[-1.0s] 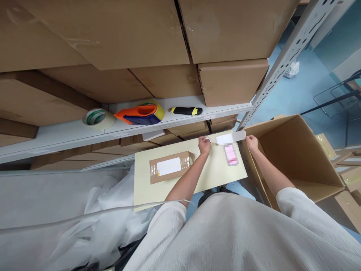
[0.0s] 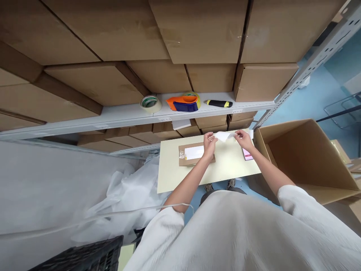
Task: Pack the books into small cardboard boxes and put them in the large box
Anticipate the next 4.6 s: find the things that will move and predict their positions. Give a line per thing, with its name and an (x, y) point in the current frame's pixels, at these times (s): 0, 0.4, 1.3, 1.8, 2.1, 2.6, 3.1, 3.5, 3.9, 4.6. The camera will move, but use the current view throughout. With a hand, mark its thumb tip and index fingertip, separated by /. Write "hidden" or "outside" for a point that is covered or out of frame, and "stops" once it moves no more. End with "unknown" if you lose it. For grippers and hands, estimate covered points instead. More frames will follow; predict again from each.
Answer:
white adhesive label: (224, 136) (211, 139) (195, 151) (197, 148) (194, 148) (198, 153) (198, 153) (199, 154) (199, 154) (202, 155)
left hand: (215, 139)/(212, 132) (199, 142)/(201, 139) (184, 152)/(184, 150) (191, 157)/(192, 149) (189, 150)/(190, 147) (189, 155)/(190, 151) (189, 156)/(190, 151) (189, 157)/(192, 151) (193, 160)/(194, 149) (194, 170)/(197, 148)
right hand: (234, 135)/(235, 135) (220, 140)/(223, 139) (198, 151)/(200, 146) (197, 147)/(198, 143) (196, 148)/(198, 145) (208, 151)/(208, 147) (209, 151)/(207, 148) (206, 152)/(206, 151) (200, 165)/(202, 150) (207, 169)/(205, 145)

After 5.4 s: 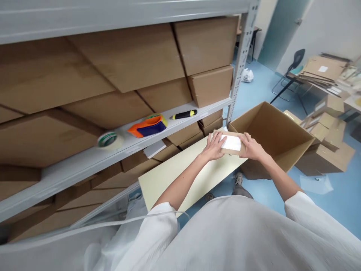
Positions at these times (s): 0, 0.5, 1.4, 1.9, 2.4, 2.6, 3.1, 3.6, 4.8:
white adhesive label: (231, 143) (262, 125) (244, 144) (237, 149) (231, 147) (232, 145) (238, 139) (248, 128) hidden
small taped cardboard box: (231, 144) (261, 125) (244, 144) (237, 149) (231, 148) (232, 146) (233, 148) (233, 148) hidden
left hand: (223, 154)/(227, 137) (256, 133)/(258, 127) (241, 139)/(241, 137) (237, 150)/(238, 148) (235, 149)/(234, 149) (236, 149)/(237, 148) (244, 136)/(245, 137) (249, 121)/(251, 121) (160, 212)/(159, 202)
right hand: (240, 157)/(238, 136) (263, 139)/(268, 125) (244, 151)/(248, 146) (237, 155)/(240, 152) (233, 155)/(234, 153) (239, 154)/(238, 154) (251, 144)/(249, 144) (253, 122)/(249, 122) (167, 188)/(165, 191)

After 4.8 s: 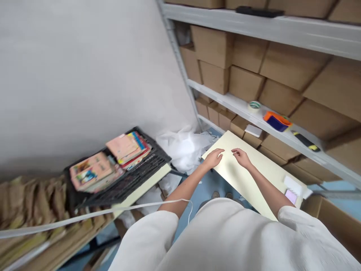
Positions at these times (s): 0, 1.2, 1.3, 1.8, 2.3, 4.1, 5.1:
small pink book: (122, 146) (122, 146) (123, 149) (127, 143) (207, 139) (228, 153) (226, 153)
left hand: (222, 155)/(225, 151) (118, 162)/(118, 152) (118, 162)/(119, 153) (120, 149)/(127, 145) (198, 138)/(201, 139) (222, 158)/(227, 154) (220, 151)/(223, 151)
right hand: (235, 153)/(231, 152) (132, 153)/(123, 147) (132, 153)/(124, 149) (134, 145)/(133, 143) (214, 144)/(217, 137) (230, 154)/(231, 156) (230, 158)/(229, 157)

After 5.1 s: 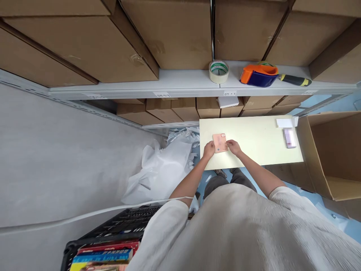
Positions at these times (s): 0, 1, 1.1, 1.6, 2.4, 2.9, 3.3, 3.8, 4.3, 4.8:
small pink book: (220, 142) (223, 140) (221, 140) (215, 142) (208, 131) (206, 128) stops
black and yellow utility knife: (294, 81) (294, 81) (294, 81) (294, 81) (294, 81) (294, 81) (294, 81) (294, 81) (294, 81) (287, 82)
left hand: (213, 145)/(215, 142) (219, 144)/(220, 141) (217, 142)/(219, 141) (211, 150)/(213, 146) (207, 149)/(209, 139) (203, 146)/(206, 135) (204, 146)/(206, 135) (210, 150)/(212, 143) (224, 149)/(227, 145) (234, 151)/(237, 147)
right hand: (227, 144)/(226, 143) (226, 141)/(227, 139) (223, 141)/(223, 139) (222, 147)/(219, 146) (217, 150)/(211, 140) (215, 146)/(209, 136) (213, 145)/(208, 136) (231, 139)/(227, 135) (278, 109)/(274, 102) (291, 85)/(289, 81)

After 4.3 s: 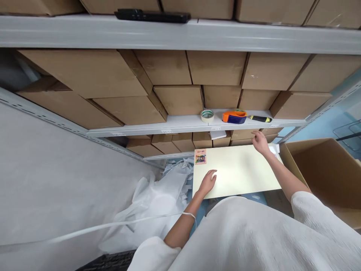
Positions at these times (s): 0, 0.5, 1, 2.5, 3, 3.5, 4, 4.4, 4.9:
black and yellow utility knife: (260, 119) (257, 119) (266, 138) (267, 170) stops
orange and blue tape dispenser: (234, 117) (234, 117) (234, 117) (234, 117) (235, 116) (254, 146) (259, 165) (257, 165) (256, 166)
left hand: (215, 175)/(218, 171) (224, 177)/(227, 172) (231, 175)/(233, 172) (227, 179)/(229, 175) (220, 183)/(223, 180) (230, 182)/(233, 180) (234, 184)/(237, 181) (236, 182)/(238, 179) (238, 185)/(240, 181)
right hand: (253, 137)/(251, 133) (260, 121)/(258, 118) (266, 142)/(267, 140) (243, 125)/(242, 116) (242, 122)/(239, 118) (255, 154)/(255, 152) (257, 170)/(257, 169) (256, 173)/(256, 170) (255, 172)/(253, 170)

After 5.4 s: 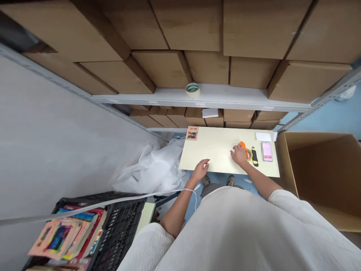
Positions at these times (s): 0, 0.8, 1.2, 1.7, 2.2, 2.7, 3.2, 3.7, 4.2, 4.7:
white foam wrap sheet: hidden hidden hidden (156, 165) (155, 164) (148, 156) (172, 145) (200, 147) (201, 149) (198, 152)
left hand: (207, 164)/(210, 160) (159, 180)/(161, 174) (158, 175)/(160, 170) (168, 167)/(169, 163) (171, 168)/(170, 164) (161, 162)/(158, 157) (182, 157)/(185, 151) (203, 162)/(206, 157) (203, 160)/(204, 152) (194, 165)/(199, 158)
right hand: (231, 151)/(233, 150) (172, 161)/(172, 160) (169, 156)/(168, 156) (178, 158)/(178, 159) (178, 159)/(177, 160) (167, 155)/(161, 151) (193, 158)/(192, 149) (215, 166)/(214, 160) (216, 160)/(217, 153) (214, 163)/(215, 156)

